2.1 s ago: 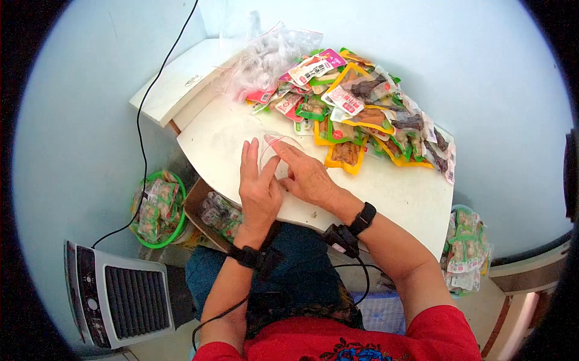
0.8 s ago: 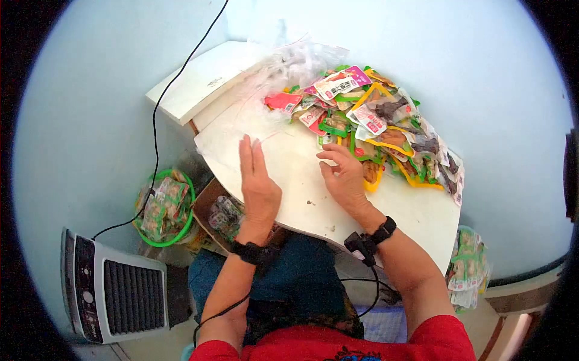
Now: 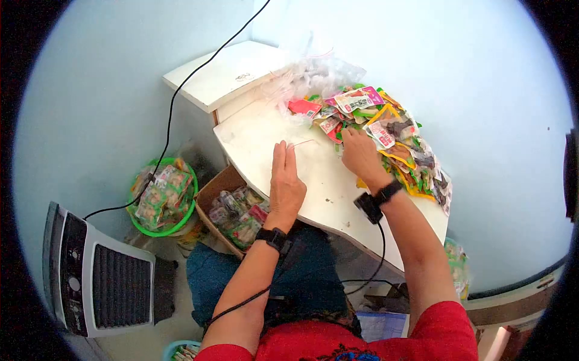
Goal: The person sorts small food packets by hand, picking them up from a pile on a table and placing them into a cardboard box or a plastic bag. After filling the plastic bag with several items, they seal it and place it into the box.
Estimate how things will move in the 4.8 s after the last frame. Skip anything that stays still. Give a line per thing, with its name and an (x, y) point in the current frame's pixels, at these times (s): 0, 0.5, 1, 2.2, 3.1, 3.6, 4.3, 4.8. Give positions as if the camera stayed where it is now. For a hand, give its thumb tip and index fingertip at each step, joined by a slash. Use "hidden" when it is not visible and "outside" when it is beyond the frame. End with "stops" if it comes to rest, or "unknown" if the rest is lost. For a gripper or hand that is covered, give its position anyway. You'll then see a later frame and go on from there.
green-edged pale snack packet: (342, 132) (334, 133) (356, 173) (327, 194) (336, 209) (324, 174) (283, 143) (271, 146)
left hand: (289, 172)/(289, 145) (287, 172)/(288, 145) (289, 172)/(289, 146) (291, 173)/(289, 147) (292, 175)/(291, 147) (295, 175)/(301, 146) (300, 176)/(310, 148) (302, 173)/(308, 147)
right hand: (349, 148)/(346, 135) (343, 150)/(339, 134) (371, 155)/(370, 153) (339, 216)/(337, 187) (352, 221)/(351, 207) (345, 168)/(336, 174) (300, 148)/(293, 145) (298, 145)/(291, 142)

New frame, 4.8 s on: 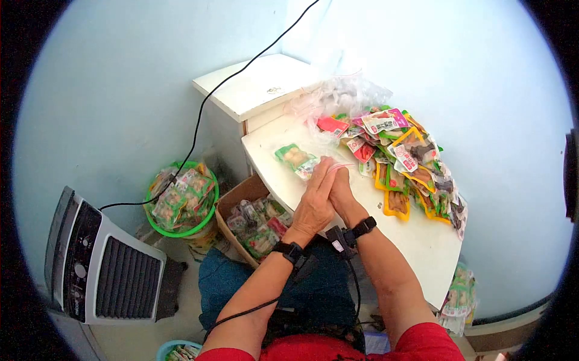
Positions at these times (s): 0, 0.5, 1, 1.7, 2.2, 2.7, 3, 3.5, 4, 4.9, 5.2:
green-edged pale snack packet: (299, 161) (287, 161) stops
dark meat packet with red-white label: (413, 154) (413, 154) (413, 154) (414, 153) (419, 150) (422, 154) (413, 154) (406, 161) (400, 176) (332, 170) (316, 153)
right hand: (325, 162)/(317, 158) (311, 168)/(306, 162) (348, 192)/(344, 188) (407, 160)/(411, 154) (379, 155)/(383, 140) (390, 164)/(401, 148) (394, 181)/(395, 181) (409, 178)/(424, 167) (402, 192)/(413, 181) (345, 179)/(339, 168) (328, 166)/(324, 160)

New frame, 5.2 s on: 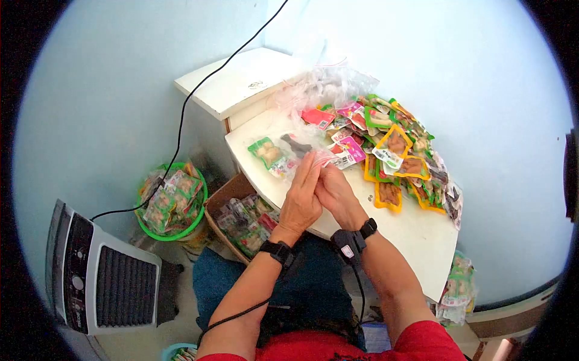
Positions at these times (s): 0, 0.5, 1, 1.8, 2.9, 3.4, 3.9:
green-edged packet of round snacks: hidden (427, 145) (427, 145) (420, 145) (386, 181) (351, 210) (357, 219)
right hand: (313, 160)/(309, 154) (310, 156)/(307, 154) (314, 162)/(309, 160) (423, 152)/(421, 143) (386, 189)/(394, 188) (360, 207)/(368, 183) (363, 215)/(368, 207)

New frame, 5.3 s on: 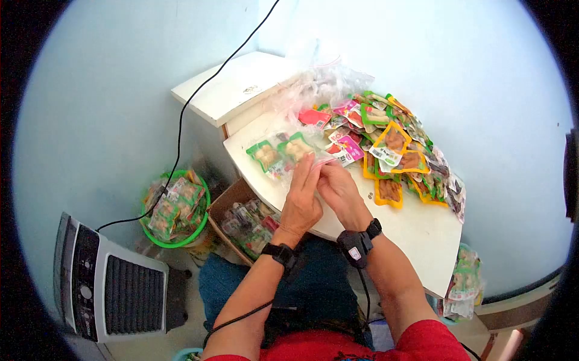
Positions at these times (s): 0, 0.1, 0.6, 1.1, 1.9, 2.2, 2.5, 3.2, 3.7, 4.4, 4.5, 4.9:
green-edged packet of round snacks: (299, 150) (300, 148) (296, 141) stops
yellow-edged snack packet: (391, 144) (391, 144) (391, 144) (391, 144) (390, 141) (376, 148) (371, 170) (337, 184) (324, 183) (280, 159) (280, 160) (276, 154)
left hand: (308, 193)/(319, 162) (311, 190)/(319, 163) (327, 186)/(318, 159) (320, 186)/(318, 159) (309, 195)/(316, 165) (309, 195)/(315, 165) (309, 195)/(314, 163) (313, 194)/(319, 164) (329, 196)/(321, 162) stops
right hand: (317, 162)/(313, 154) (310, 163)/(304, 156) (321, 148)/(313, 142) (312, 151)/(310, 149) (382, 159)/(401, 151) (391, 148)/(396, 145) (390, 173)/(389, 173) (358, 181)/(355, 172) (343, 179)/(336, 172) (306, 170)/(300, 167) (305, 174)/(302, 171) (303, 160)/(294, 161)

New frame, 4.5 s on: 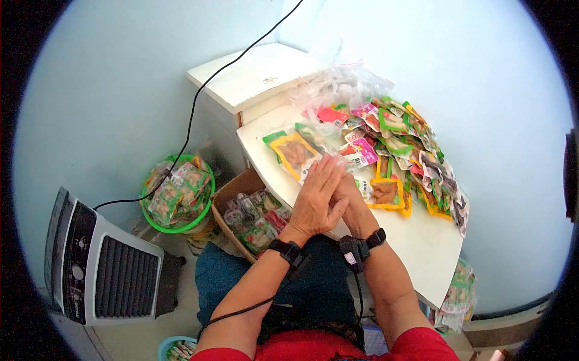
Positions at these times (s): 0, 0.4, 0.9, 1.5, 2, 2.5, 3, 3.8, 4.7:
clear zip plastic bag: (303, 149) (306, 145) (315, 150) (319, 153) (347, 151) (393, 189) (379, 170) (390, 179) (390, 183)
dark meat packet with red-white label: hidden hidden hidden hidden hidden (408, 217) (387, 190) (394, 192) (395, 197)
yellow-edged snack packet: (296, 154) (292, 148) (294, 147) (294, 147) (309, 158) (340, 226) hidden hidden hidden
left hand: (347, 200)/(342, 164) (346, 199)/(342, 164) (333, 193)/(342, 174) (308, 203)/(312, 196) (305, 127)/(306, 124) (312, 170)/(318, 162) (316, 158)/(314, 148) (385, 144)/(376, 143) (388, 152)/(380, 153)
right hand: (320, 172)/(316, 168) (318, 158)/(309, 157) (358, 178)/(359, 175) (356, 173)/(352, 171) (388, 141)/(387, 143) (433, 143)/(422, 155) (419, 136)/(408, 140) (412, 141)/(405, 142) (397, 148)/(393, 149)

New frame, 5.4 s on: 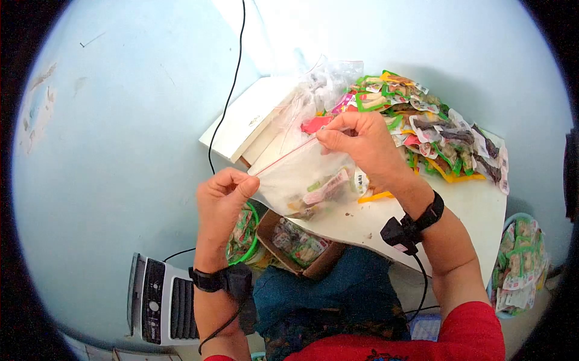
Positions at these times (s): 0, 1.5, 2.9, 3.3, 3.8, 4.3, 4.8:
clear zip plastic bag: (306, 180) (304, 182) (292, 205) (270, 250) (278, 233) (312, 201) (318, 201)
green-edged pale snack packet: hidden hidden (283, 216) (259, 259) (278, 233) (312, 201) (318, 201)
dark meat packet with red-white label: (323, 190) (309, 200) (310, 199) (278, 244) hidden hidden hidden
left hand: (257, 180)/(253, 185) (283, 159)/(280, 163) (283, 220)/(287, 201) (255, 250)/(260, 242) (276, 228)/(279, 226) (307, 197)/(311, 195) (314, 201)/(317, 203)
right hand: (320, 136)/(320, 140) (327, 198)/(316, 186) (303, 183)/(305, 183) (300, 200)/(302, 185) (312, 211)/(301, 190) (305, 212)/(301, 188) (306, 212)/(305, 187)

